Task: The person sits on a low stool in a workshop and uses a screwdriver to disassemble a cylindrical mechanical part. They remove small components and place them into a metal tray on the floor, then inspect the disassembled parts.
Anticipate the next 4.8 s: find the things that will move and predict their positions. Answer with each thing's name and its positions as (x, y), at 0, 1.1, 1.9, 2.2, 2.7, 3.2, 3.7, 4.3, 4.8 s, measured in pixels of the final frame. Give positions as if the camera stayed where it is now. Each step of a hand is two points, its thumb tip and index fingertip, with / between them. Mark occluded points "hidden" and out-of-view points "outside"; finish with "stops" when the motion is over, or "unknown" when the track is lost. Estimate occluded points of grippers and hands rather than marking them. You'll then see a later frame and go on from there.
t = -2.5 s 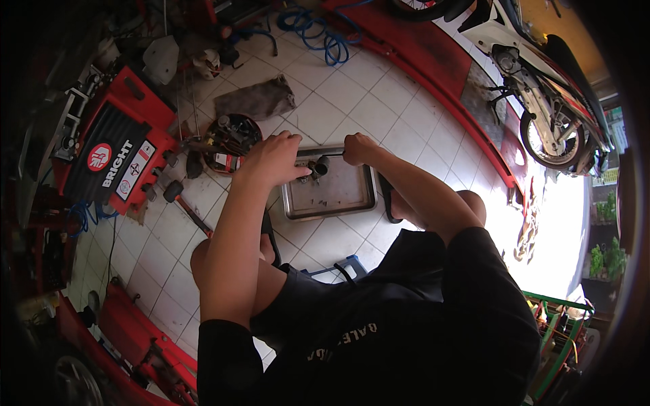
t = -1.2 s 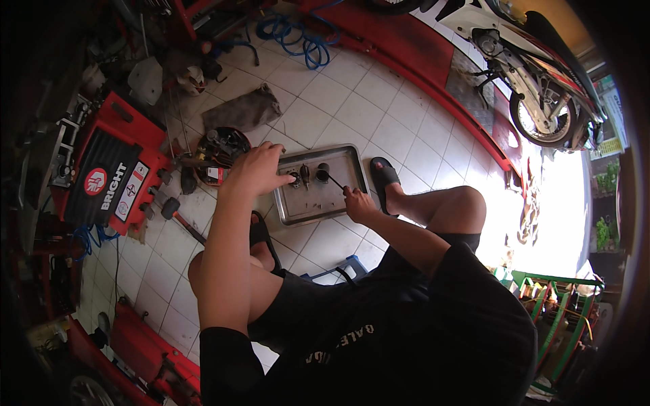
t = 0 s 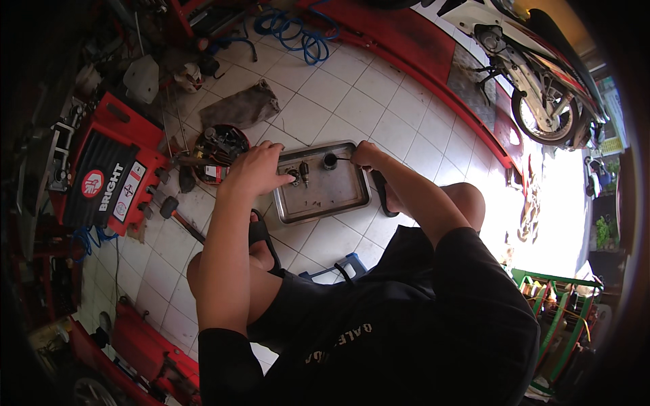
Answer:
black-handled screwdriver: (349, 159) (360, 148) (361, 155) (360, 157) (361, 158) (361, 157) (362, 163) (360, 160) (363, 167)
right hand: (355, 159)/(359, 165) (364, 147)/(369, 152) (368, 155)/(373, 158) (366, 158)/(372, 161) (370, 158)/(374, 163) (369, 160)/(372, 162) (364, 167)/(367, 165) (363, 164)/(367, 163) (364, 171)/(368, 168)

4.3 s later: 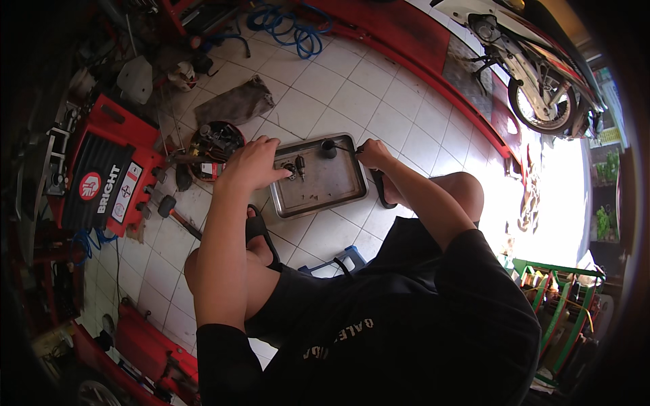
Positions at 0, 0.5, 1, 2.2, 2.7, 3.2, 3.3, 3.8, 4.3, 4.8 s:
black-handled screwdriver: (354, 152) (359, 159) (355, 157) (347, 150) (358, 153) (359, 156) (358, 155) (365, 146) (334, 201) (333, 194)
right hand: (358, 156)/(362, 154) (359, 162)/(363, 160) (359, 163)/(363, 160) (353, 152)/(356, 148) (363, 154)/(366, 154) (364, 155)/(368, 155) (364, 155)/(369, 155) (374, 147)/(370, 141) (350, 194)/(338, 186) (349, 194)/(343, 189)

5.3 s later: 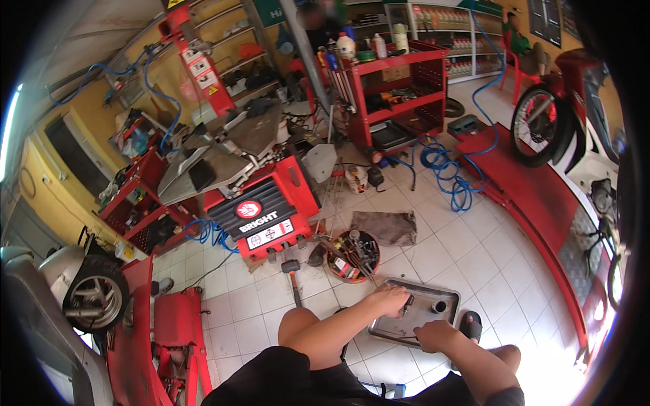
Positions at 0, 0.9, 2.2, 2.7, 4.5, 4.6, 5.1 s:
black-handled screwdriver: (415, 337) (428, 324) (454, 302) (454, 306) hidden hidden hidden
left hand: (397, 319)/(402, 299) (393, 320)/(397, 300) (390, 318)/(399, 294) (390, 317)/(397, 295) (414, 311)/(417, 299) (423, 308)/(423, 299) (449, 297)/(447, 291)
right hand: (424, 343)/(423, 337) (437, 329)/(437, 329) (461, 308)/(461, 305) (462, 313)/(461, 310) (431, 335)/(433, 327) (427, 337)/(426, 328) (418, 339)/(416, 329)

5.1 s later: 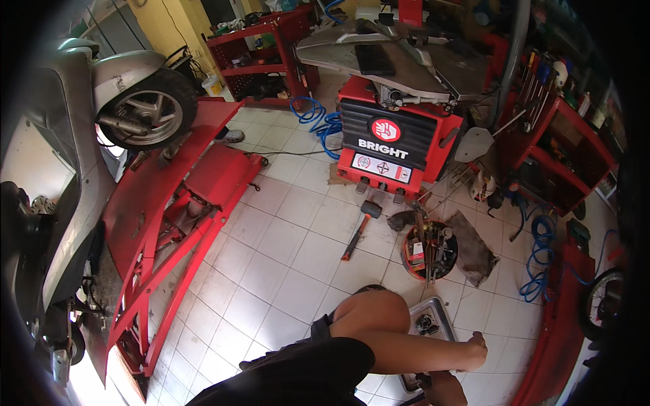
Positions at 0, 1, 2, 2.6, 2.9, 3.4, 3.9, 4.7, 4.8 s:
left hand: (463, 364)/(467, 357) (448, 351)/(458, 339) (454, 340)/(470, 324) (447, 337)/(465, 320) stops
right hand: (420, 383)/(426, 372) (419, 384)/(425, 373) (471, 377)/(471, 371) (462, 375)/(460, 374) stops

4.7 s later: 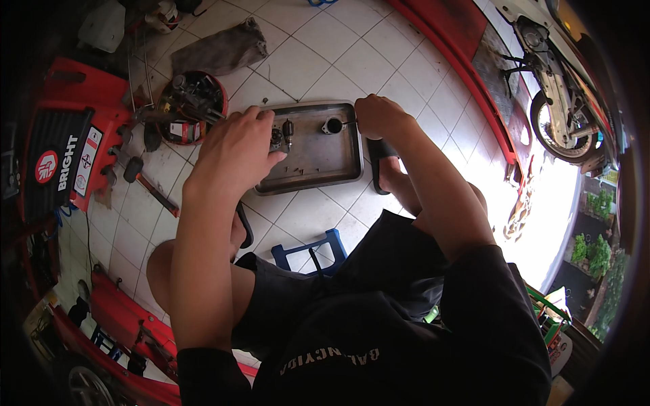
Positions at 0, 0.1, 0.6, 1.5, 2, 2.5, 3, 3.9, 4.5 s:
right hand: (369, 127)/(363, 120) (370, 127)/(364, 120) (367, 127)/(362, 122) (354, 127)/(355, 121) (363, 126)/(360, 119) (367, 125)/(364, 117) (371, 125)/(366, 115) (366, 118)/(367, 110) (362, 116)/(360, 109)

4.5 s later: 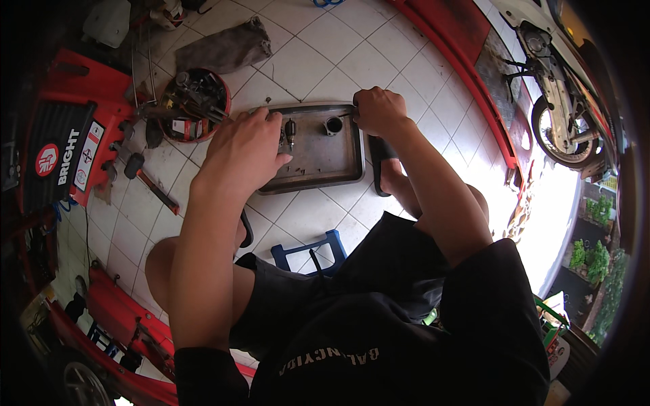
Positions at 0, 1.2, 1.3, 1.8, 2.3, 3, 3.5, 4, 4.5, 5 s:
black-handled screwdriver: (352, 113) (361, 115) (362, 114) (353, 113) (348, 118) (352, 116) (358, 123) (361, 126) (361, 127) (360, 120)

